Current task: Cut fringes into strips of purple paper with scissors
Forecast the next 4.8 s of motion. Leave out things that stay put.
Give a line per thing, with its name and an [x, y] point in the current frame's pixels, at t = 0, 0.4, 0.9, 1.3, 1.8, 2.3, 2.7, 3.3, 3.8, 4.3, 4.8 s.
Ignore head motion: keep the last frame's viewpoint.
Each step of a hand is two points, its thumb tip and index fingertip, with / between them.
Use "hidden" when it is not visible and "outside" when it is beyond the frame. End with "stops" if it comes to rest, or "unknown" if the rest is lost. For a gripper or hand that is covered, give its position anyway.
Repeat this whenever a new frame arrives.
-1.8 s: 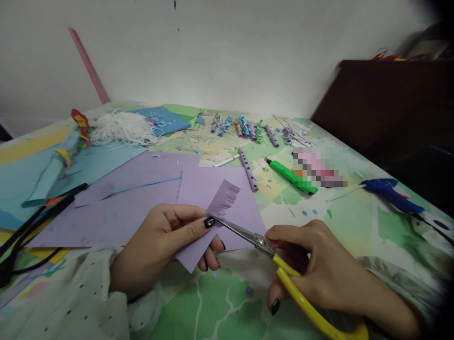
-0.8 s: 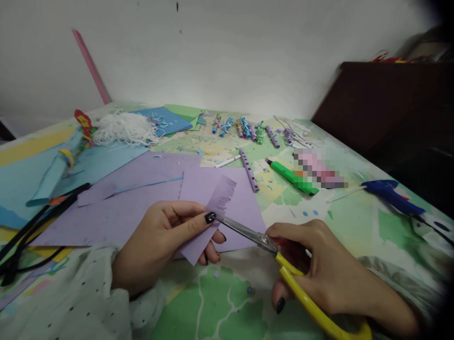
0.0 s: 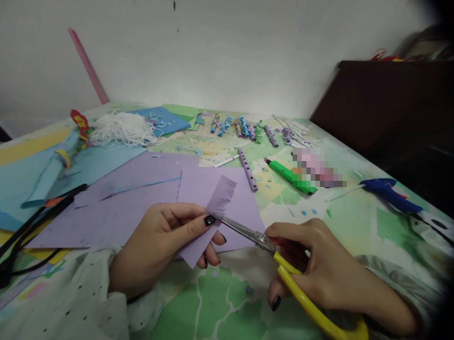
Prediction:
left hand: [222, 222]/[223, 233] [223, 221]/[223, 234] [222, 222]/[223, 236] [225, 227]/[226, 240] [225, 225]/[226, 239] [223, 222]/[226, 238] [223, 225]/[226, 236] [224, 224]/[227, 237] [225, 223]/[226, 239] stops

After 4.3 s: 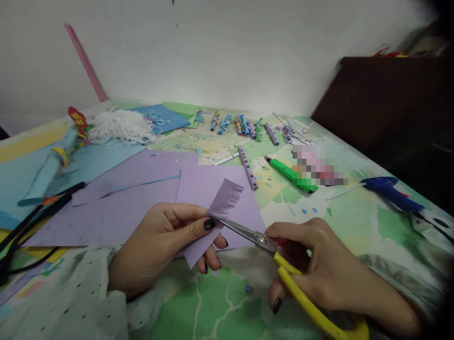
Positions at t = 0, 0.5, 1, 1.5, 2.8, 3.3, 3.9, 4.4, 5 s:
left hand: [225, 224]/[227, 240] [226, 224]/[227, 240] [225, 224]/[226, 239] [224, 224]/[225, 235] [223, 224]/[224, 233] [222, 220]/[225, 231] [223, 223]/[224, 232] [224, 222]/[225, 233] [223, 224]/[224, 235]
right hand: [262, 290]/[286, 270] [262, 290]/[288, 273] [261, 287]/[286, 269] [262, 284]/[284, 273] [264, 281]/[276, 270] [260, 288]/[273, 270] [260, 285]/[276, 270] [261, 285]/[278, 272] [259, 288]/[279, 270]

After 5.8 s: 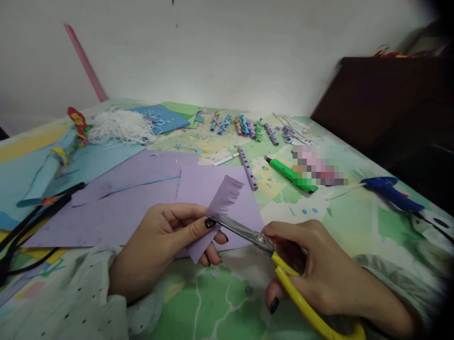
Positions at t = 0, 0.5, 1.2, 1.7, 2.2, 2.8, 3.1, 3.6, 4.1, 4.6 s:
right hand: [258, 290]/[273, 269] [261, 289]/[278, 269] [261, 285]/[282, 272] [259, 291]/[284, 273] [257, 290]/[283, 274] [260, 292]/[280, 274] [260, 296]/[281, 275] [258, 295]/[281, 274] [256, 296]/[286, 273] [257, 299]/[286, 275]

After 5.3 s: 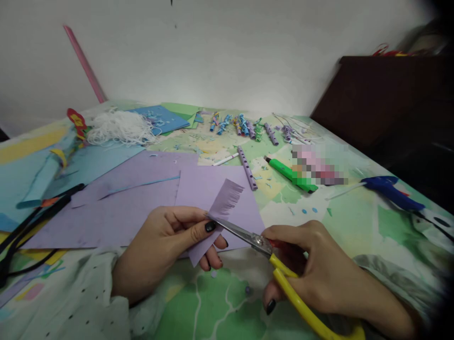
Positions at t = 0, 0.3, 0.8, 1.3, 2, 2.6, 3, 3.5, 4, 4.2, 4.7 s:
right hand: [256, 296]/[285, 275] [257, 295]/[286, 274] [260, 289]/[267, 271] [257, 292]/[269, 271] [256, 292]/[278, 271] [255, 289]/[279, 269] [255, 288]/[279, 270] [256, 289]/[278, 269] [255, 290]/[272, 270] [253, 292]/[274, 269] [255, 291]/[278, 271]

